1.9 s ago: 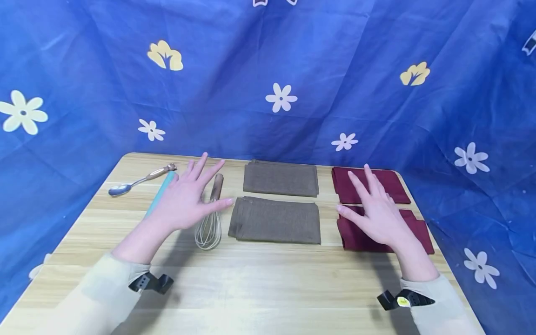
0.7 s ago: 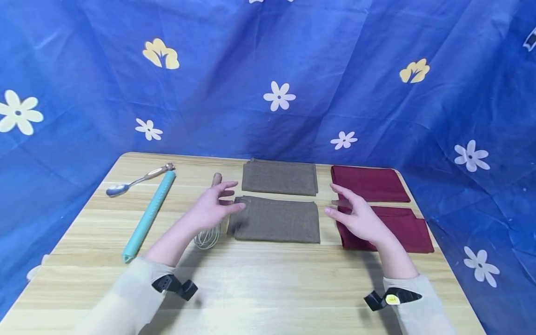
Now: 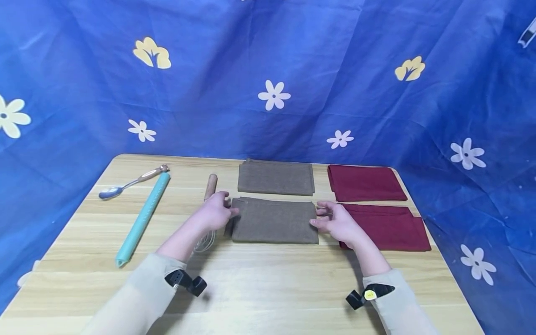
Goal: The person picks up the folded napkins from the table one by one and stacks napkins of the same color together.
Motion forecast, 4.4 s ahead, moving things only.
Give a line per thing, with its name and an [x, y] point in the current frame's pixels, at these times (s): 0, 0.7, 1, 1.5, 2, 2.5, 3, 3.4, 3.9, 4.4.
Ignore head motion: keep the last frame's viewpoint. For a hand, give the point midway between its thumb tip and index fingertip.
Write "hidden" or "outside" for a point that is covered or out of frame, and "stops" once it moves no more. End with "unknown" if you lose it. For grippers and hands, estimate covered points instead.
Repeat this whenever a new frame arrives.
folded gray-brown napkin: [272, 221] [275, 223] [276, 224] [277, 222] [278, 213] [278, 199] [280, 184] [281, 175] stops
left hand: [218, 202] [225, 216] [228, 213] [226, 206] [225, 201] [223, 187] [226, 172] [229, 164] stops
right hand: [300, 212] [301, 218] [299, 218] [303, 215] [307, 205] [308, 192] [309, 178] [307, 170] [303, 166] [298, 170]

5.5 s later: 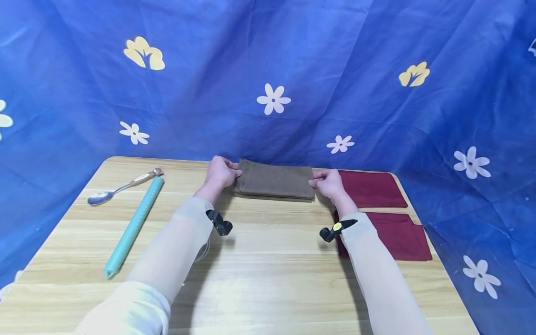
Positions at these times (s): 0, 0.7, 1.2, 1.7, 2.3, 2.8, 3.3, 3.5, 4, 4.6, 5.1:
left hand: [226, 171] [223, 176] [221, 175] [220, 174] [244, 185] [273, 202] [298, 216] [311, 223] [323, 229] [323, 230] [324, 235]
right hand: [297, 180] [297, 180] [302, 179] [315, 179] [345, 185] [379, 200] [400, 211] [402, 218] [400, 227] [395, 230] [388, 229]

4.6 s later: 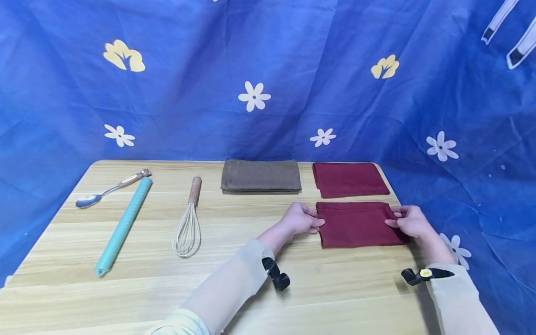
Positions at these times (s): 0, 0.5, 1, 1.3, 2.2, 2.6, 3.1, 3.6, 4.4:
folded burgundy napkin: [362, 224] [360, 226] [358, 226] [357, 225] [359, 217] [360, 209] [358, 197] [354, 186] [350, 180]
left hand: [308, 220] [309, 225] [306, 221] [305, 220] [305, 213] [305, 204] [304, 192] [301, 182] [303, 179]
right hand: [377, 217] [370, 216] [375, 217] [371, 220] [376, 209] [378, 201] [378, 188] [374, 179] [368, 177]

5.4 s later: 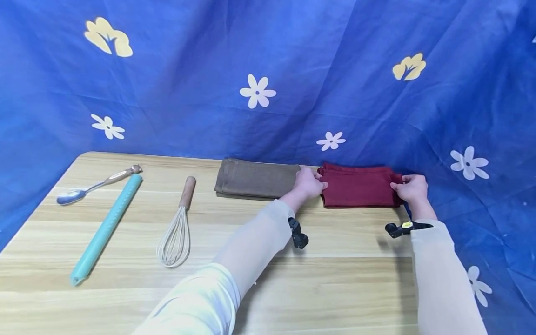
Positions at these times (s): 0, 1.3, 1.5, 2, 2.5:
left hand: [311, 182] [308, 184] [307, 184] [301, 177] [290, 153]

